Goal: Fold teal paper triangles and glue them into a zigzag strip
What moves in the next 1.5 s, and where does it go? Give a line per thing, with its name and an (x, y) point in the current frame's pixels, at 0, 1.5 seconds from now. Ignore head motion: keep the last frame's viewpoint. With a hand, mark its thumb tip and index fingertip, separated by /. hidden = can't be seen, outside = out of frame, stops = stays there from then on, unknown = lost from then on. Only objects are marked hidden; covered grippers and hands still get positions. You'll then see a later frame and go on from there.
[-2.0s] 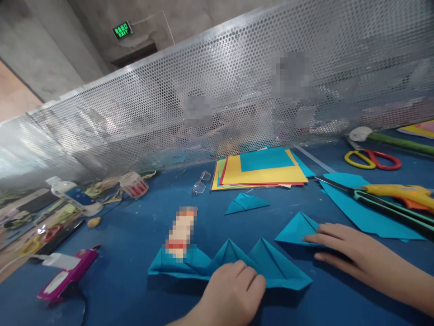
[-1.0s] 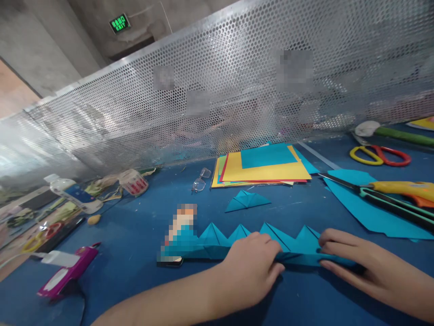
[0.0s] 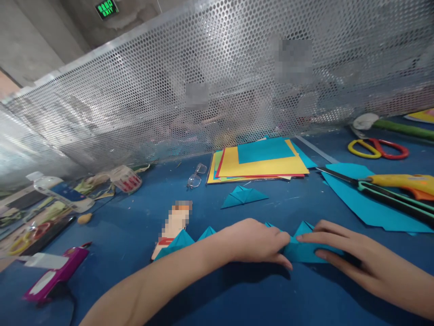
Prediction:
teal zigzag paper strip: (220, 243) (233, 245)
left hand: (290, 269)/(276, 246) (272, 269)/(281, 259)

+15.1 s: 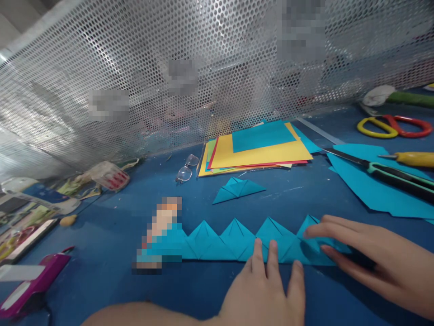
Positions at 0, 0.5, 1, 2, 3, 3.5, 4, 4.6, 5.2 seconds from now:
teal zigzag paper strip: (235, 244) (236, 245) (235, 245) (235, 245) (234, 244) (234, 244) (233, 243) (238, 246) (241, 266)
left hand: (271, 299)/(298, 263) (264, 291)/(296, 260) (305, 320)/(295, 255) (279, 278)/(292, 254) (315, 293)/(291, 242) (305, 291)/(291, 247) (308, 293)/(287, 250) (282, 252)/(277, 201) (231, 206)/(229, 191)
right hand: (321, 245)/(303, 239) (329, 251)/(298, 241) (336, 259)/(301, 259) unknown

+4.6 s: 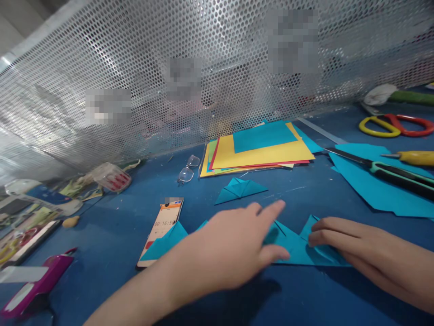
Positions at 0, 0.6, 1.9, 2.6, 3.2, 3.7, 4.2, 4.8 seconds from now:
teal zigzag paper strip: (241, 246) (245, 267) (260, 266) (217, 207) (214, 227) (221, 233) stops
folded teal paper triangle: (314, 242) (316, 248) (328, 251) (274, 188) (284, 222) hidden hidden hidden
folded teal paper triangle: (239, 189) (240, 189) (338, 178) (333, 211) (320, 232) stops
left hand: (286, 252)/(280, 201) (233, 206)/(231, 191) (285, 288)/(288, 257) (220, 212)/(243, 212) (279, 249)/(274, 240) (286, 245)/(278, 244) (300, 251)/(279, 233) (295, 242)/(280, 231)
right hand: (334, 242)/(310, 251) (324, 239)/(330, 261) (356, 203)/(348, 192) (340, 203)/(341, 214) (329, 236)/(337, 248) (329, 232)/(306, 230) (330, 234)/(300, 228) (321, 227)/(298, 229)

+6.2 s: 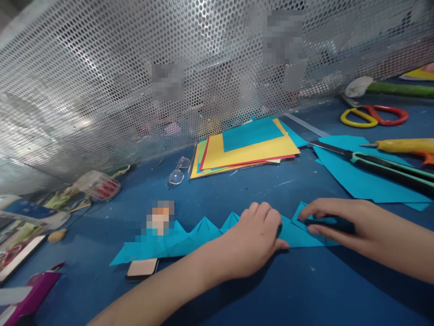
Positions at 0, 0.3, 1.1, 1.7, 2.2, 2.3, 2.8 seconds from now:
left hand: (284, 244)/(278, 235) (278, 241)/(278, 237) (267, 241)/(274, 237) (270, 240)/(277, 237) (270, 239)/(278, 236) (269, 239)/(277, 240) (280, 249)/(291, 248)
right hand: (301, 228)/(295, 225) (301, 224)/(294, 224) (308, 222)/(298, 224) stops

